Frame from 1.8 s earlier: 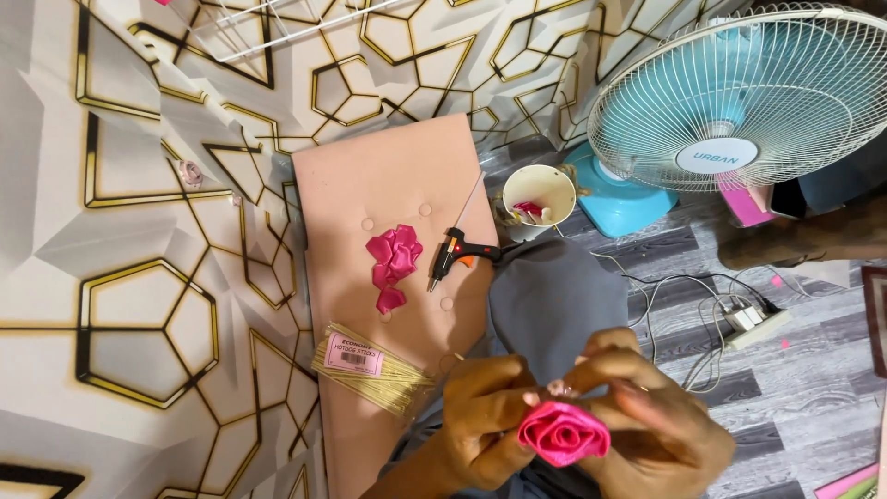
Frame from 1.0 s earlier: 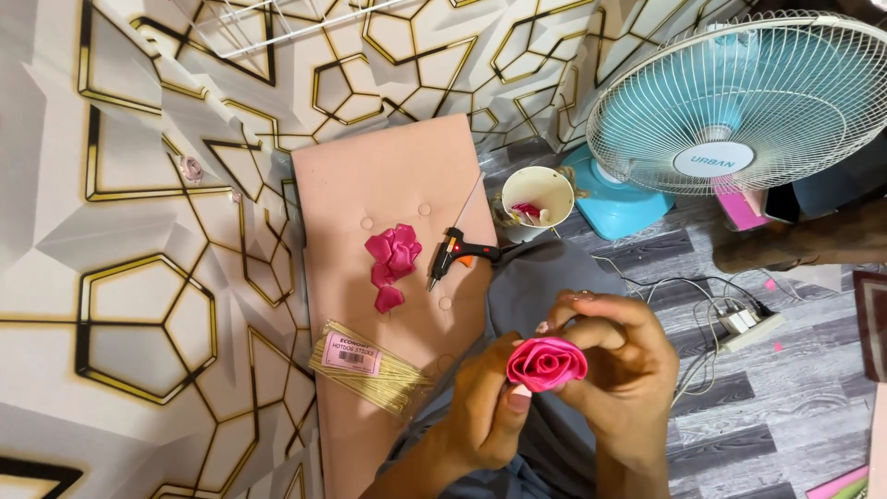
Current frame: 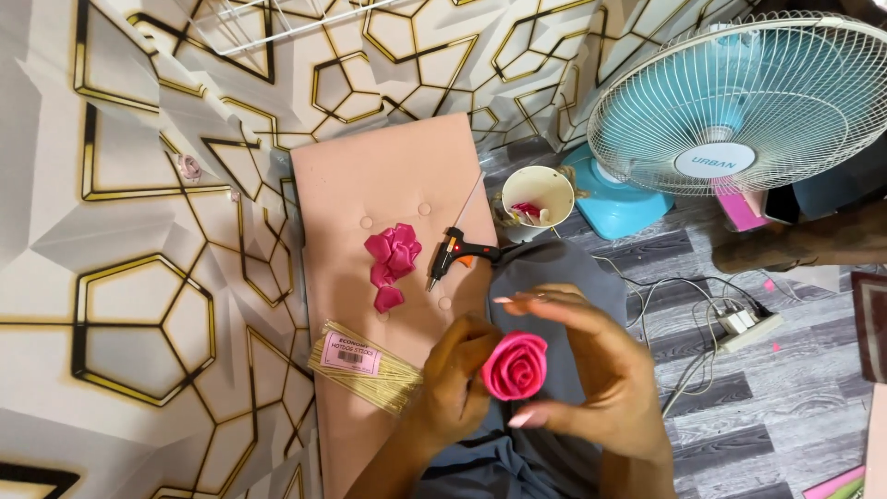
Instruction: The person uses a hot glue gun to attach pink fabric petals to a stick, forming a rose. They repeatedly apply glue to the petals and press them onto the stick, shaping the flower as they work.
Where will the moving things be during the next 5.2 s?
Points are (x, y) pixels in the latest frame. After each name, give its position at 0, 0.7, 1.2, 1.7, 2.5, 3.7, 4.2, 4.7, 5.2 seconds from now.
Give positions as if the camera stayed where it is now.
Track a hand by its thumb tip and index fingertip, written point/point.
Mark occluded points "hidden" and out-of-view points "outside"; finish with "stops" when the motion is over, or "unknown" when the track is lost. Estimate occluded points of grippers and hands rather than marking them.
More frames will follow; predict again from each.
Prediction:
pink fabric rose on a wooden stick: (516, 367) (454, 360) (260, 354) (298, 305) (347, 262) (362, 242) (373, 234) stops
black and orange hot glue gun: (452, 249) (452, 249) (452, 249) (452, 249) (449, 253) (445, 228) stops
pink satin petal: (388, 297) (388, 297) (388, 297) (378, 300) (385, 288) (391, 269) (397, 264) stops
left hand: (497, 363)/(508, 340) (460, 352)/(462, 337) (298, 344)/(300, 336) (335, 321)/(329, 318) (365, 296)/(372, 297) (377, 272)/(378, 273) (385, 268)/(392, 277) stops
right hand: (512, 425)/(531, 304) (548, 342)/(523, 270) (402, 285)/(394, 284) (378, 303)/(376, 293) (445, 250)/(443, 241) (448, 250)/(463, 213) stops

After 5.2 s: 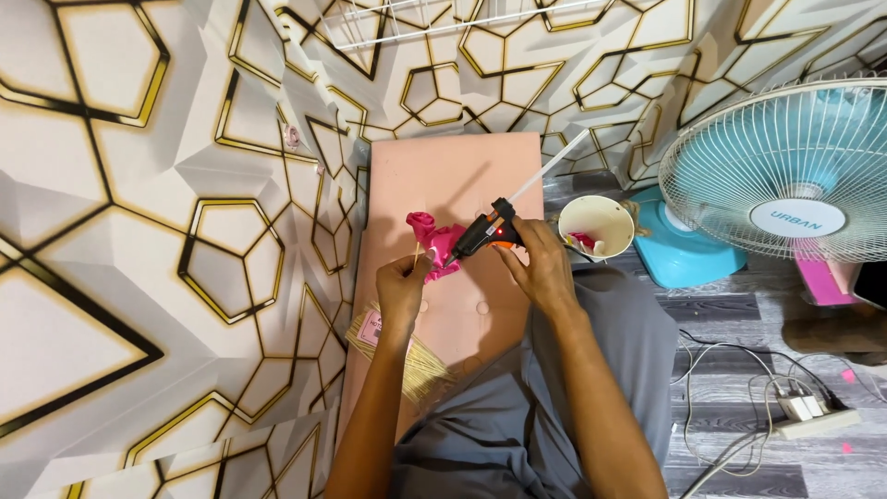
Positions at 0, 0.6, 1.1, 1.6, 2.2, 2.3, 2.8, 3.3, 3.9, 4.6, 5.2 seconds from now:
pink fabric rose on a wooden stick: (420, 223) (417, 224) (418, 224) (417, 225) (422, 223) (420, 225) (420, 236) (464, 258) (484, 298) (489, 320) (514, 375)
black and orange hot glue gun: (488, 229) (494, 225) (498, 222) (502, 220) (502, 231) (503, 244) (504, 251) stops
pink satin petal: (442, 256) (442, 255) (444, 253) (445, 253) (453, 249) (456, 250) (463, 264) (511, 322) (478, 387) (519, 402) (526, 422)
left hand: (429, 258)/(434, 269) (427, 258)/(433, 269) (428, 256)/(433, 269) (430, 252)/(435, 266) (435, 260)/(440, 267) (436, 260)/(439, 270) (437, 269)/(442, 285) (486, 323)/(469, 345) (479, 370)/(476, 387) (495, 338)/(525, 341) (527, 411)/(525, 394)
right hand: (497, 246)/(511, 222) (500, 240)/(518, 215) (505, 237)/(523, 214) (508, 235)/(526, 212) (504, 249)/(522, 228) (503, 259)/(518, 238) (510, 277)/(518, 244) (504, 324)/(486, 305) (499, 368)/(497, 361) (564, 429)/(543, 404) (564, 447)/(552, 426)

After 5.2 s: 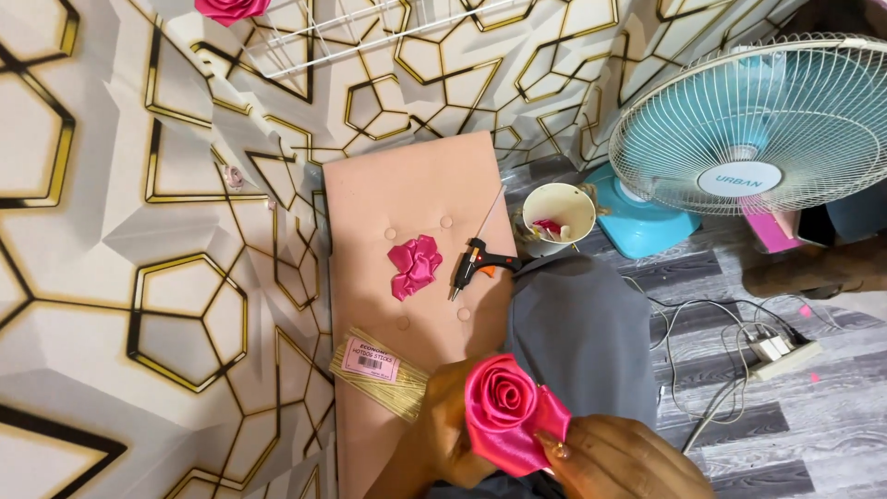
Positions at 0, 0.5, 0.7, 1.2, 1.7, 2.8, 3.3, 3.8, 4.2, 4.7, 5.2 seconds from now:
pink fabric rose on a wooden stick: (502, 394) (510, 427) (513, 438) (509, 452) (517, 456) (530, 454) (536, 453) (537, 457) (529, 468) (544, 442) (555, 408)
pink satin petal: (521, 438) (527, 462) (530, 469) (544, 442) (550, 447) hidden hidden hidden hidden hidden hidden
left hand: (520, 430)/(516, 411) (518, 429)/(515, 405) (519, 423)/(514, 409) (518, 409)/(515, 408) (526, 402)/(530, 401) (485, 362)/(487, 390) (495, 379)/(493, 392) (500, 386)/(497, 393) (513, 385)/(495, 411) (527, 398)/(512, 415) (548, 382)/(528, 389)
right hand: (563, 455)/(547, 437) (549, 468)/(547, 459) (552, 479)/(551, 464) (551, 492)/(546, 468) (556, 481)/(549, 458) (567, 423)/(541, 403) (562, 430)/(546, 416) (561, 433)/(537, 426) (609, 461)/(537, 446) (519, 486)/(540, 404) (513, 412)/(547, 366)

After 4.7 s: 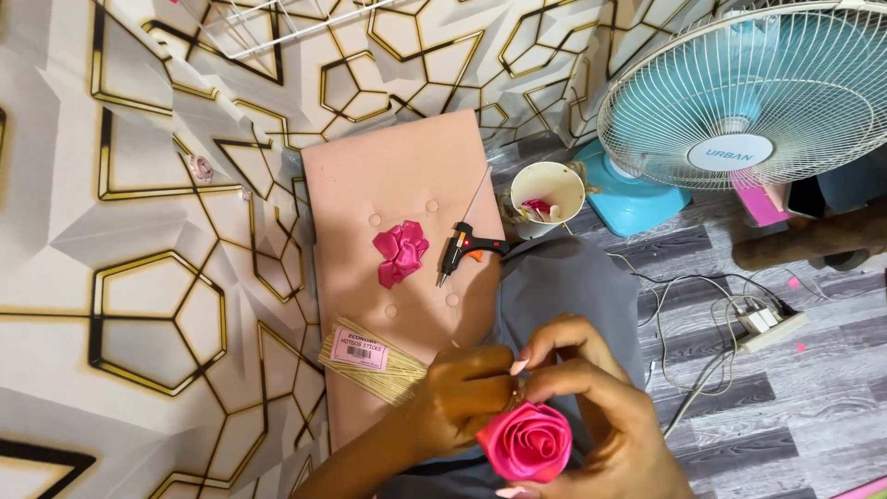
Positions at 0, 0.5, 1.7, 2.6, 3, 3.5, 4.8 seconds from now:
pink fabric rose on a wooden stick: (529, 442) (541, 404) (547, 399) (532, 375) (528, 381) (521, 384) (531, 395)
left hand: (511, 397)/(497, 412) (534, 377)/(514, 384) (525, 367)/(532, 363) (519, 343)/(519, 359) (515, 367)/(517, 346) (517, 358)/(523, 329) (531, 412)/(547, 366)
right hand: (503, 490)/(524, 404) (496, 411)/(532, 363) (522, 378)/(531, 361) (505, 361)/(518, 342) (505, 364)/(515, 357) (497, 364)/(515, 362) (491, 402)/(524, 333)

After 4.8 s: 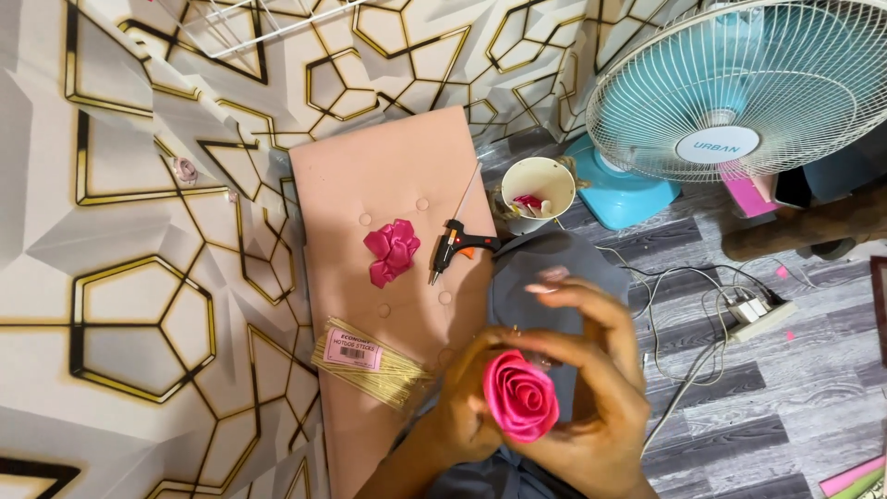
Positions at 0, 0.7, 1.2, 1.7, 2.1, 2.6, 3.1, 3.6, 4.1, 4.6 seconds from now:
pink fabric rose on a wooden stick: (520, 395) (498, 402) (495, 410) (484, 389) (450, 381) (408, 366) (328, 348) (329, 325) (350, 303) (336, 293)
pink satin petal: hidden hidden hidden hidden hidden hidden (398, 249) (378, 239) (366, 268) (371, 274)
left hand: (520, 412)/(536, 365) (510, 401)/(514, 358) (492, 419)/(499, 405) (485, 400)/(493, 389) (451, 402)/(456, 376) (436, 359)/(429, 359) (353, 332)/(346, 341) (365, 305)/(350, 310) (366, 291)/(368, 298) (364, 298)/(368, 318)
right hand: (479, 404)/(511, 333) (519, 413)/(488, 365) (522, 417)/(487, 373) (526, 404)/(483, 373) (445, 416)/(442, 356) (457, 307)/(421, 290) (409, 258)/(399, 254) (382, 247)/(381, 233) (392, 266)/(381, 246) (432, 247)/(433, 236)

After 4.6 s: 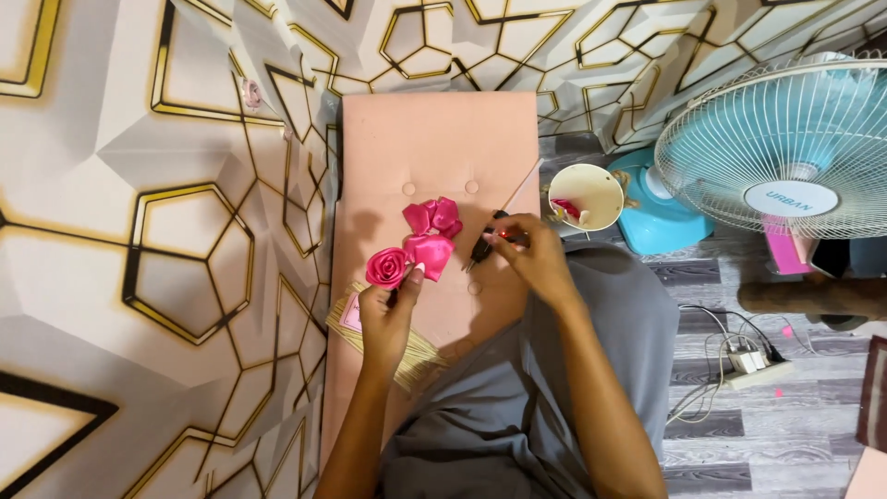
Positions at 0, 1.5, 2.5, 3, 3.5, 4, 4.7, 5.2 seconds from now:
pink fabric rose on a wooden stick: (388, 268) (394, 250) (403, 248) (404, 249) (406, 250) (409, 252) (412, 254) (414, 267)
black and orange hot glue gun: (495, 236) (484, 222) (482, 224) (491, 219) (497, 214) (500, 213) (500, 212) (484, 237)
pink satin petal: (430, 255) (427, 249) (433, 248) (435, 249) (439, 251) (441, 252) (444, 253) (477, 268)
left hand: (415, 278)/(416, 300) (406, 266)/(407, 289) (413, 268)/(412, 293) (414, 269)/(413, 291) (415, 270)/(416, 292) (418, 270)/(418, 293) (422, 270)/(421, 294) (448, 277)/(436, 319)
right hand: (491, 240)/(492, 228) (485, 244)/(509, 216) (489, 242)/(512, 215) (497, 237)/(522, 211) (504, 234)/(530, 210) (506, 232)/(532, 208) (506, 231)/(532, 207) (485, 266)/(496, 233)

